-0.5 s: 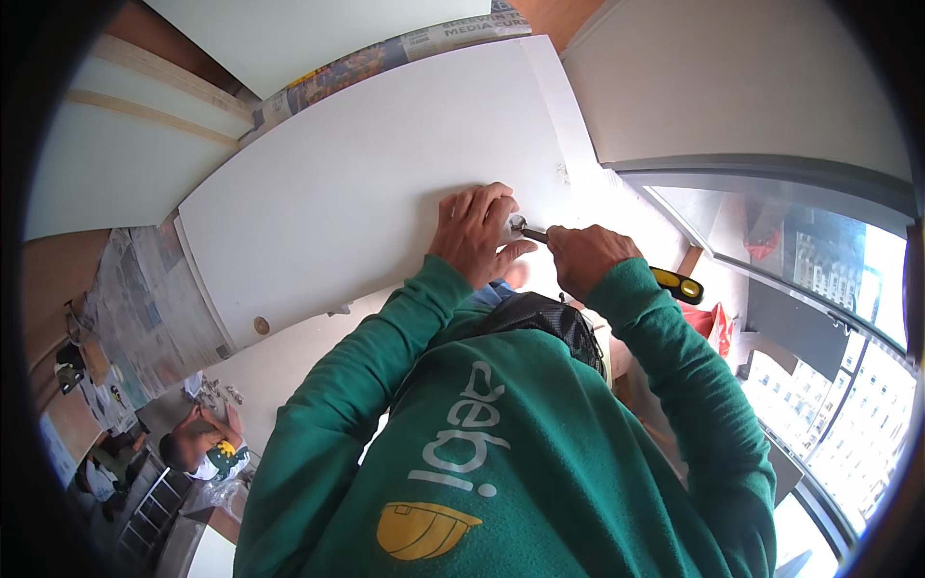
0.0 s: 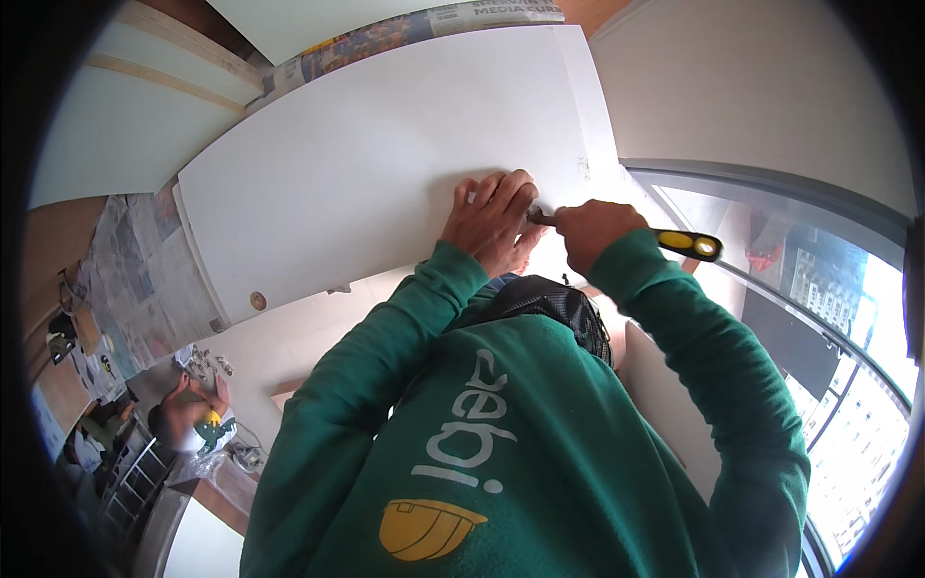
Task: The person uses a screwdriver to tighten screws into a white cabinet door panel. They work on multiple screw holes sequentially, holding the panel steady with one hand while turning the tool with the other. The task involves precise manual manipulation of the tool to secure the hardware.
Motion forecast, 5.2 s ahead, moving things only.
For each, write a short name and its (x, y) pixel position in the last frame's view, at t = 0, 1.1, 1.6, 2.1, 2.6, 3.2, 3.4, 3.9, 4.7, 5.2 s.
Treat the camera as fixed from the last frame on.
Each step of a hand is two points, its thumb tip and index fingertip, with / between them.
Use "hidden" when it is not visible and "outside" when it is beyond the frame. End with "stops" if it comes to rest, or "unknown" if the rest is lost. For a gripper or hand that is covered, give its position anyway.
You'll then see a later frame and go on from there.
chisel with black and yellow handle: (630, 234) (593, 290) (547, 349) (534, 331) (524, 332) (530, 350) (512, 343) (490, 340) (511, 328) (513, 350)
left hand: (537, 230)/(531, 195) (518, 211)/(522, 201) (512, 240)/(541, 177) (513, 247)/(537, 183) (531, 243)/(533, 187) (520, 240)/(535, 186) (520, 239)/(535, 185) (523, 237)/(535, 187) (525, 246)/(534, 187) (517, 243)/(535, 190)
right hand: (576, 235)/(570, 232) (587, 288)/(590, 286) (550, 271)/(541, 288) (530, 263)/(532, 269) (525, 255)/(515, 278) (535, 271)/(514, 281) (525, 255)/(501, 276) (503, 253)/(494, 269) (531, 255)/(500, 267) (519, 269)/(504, 299)

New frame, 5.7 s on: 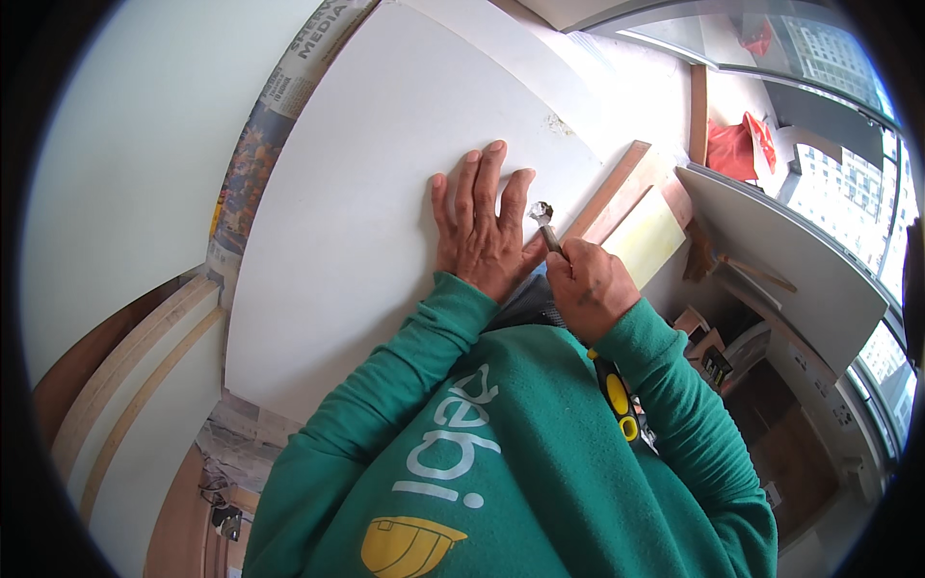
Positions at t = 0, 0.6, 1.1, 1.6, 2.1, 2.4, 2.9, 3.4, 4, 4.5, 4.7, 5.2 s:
chisel with black and yellow handle: (587, 335) (578, 340) (590, 330) (560, 339) (593, 341) (600, 338) (594, 331) (597, 332) (575, 324) (540, 324) (541, 327) (525, 325)
right hand: (554, 257)/(564, 271) (546, 259)/(557, 269) (560, 247)/(567, 262) (539, 251)/(544, 265) (555, 255)/(555, 274) (565, 277)/(566, 289) (542, 270)/(561, 283) (545, 273)/(564, 290) (540, 287)/(542, 279) (520, 279)/(524, 270) (514, 284)/(516, 276) (507, 286)/(508, 276)

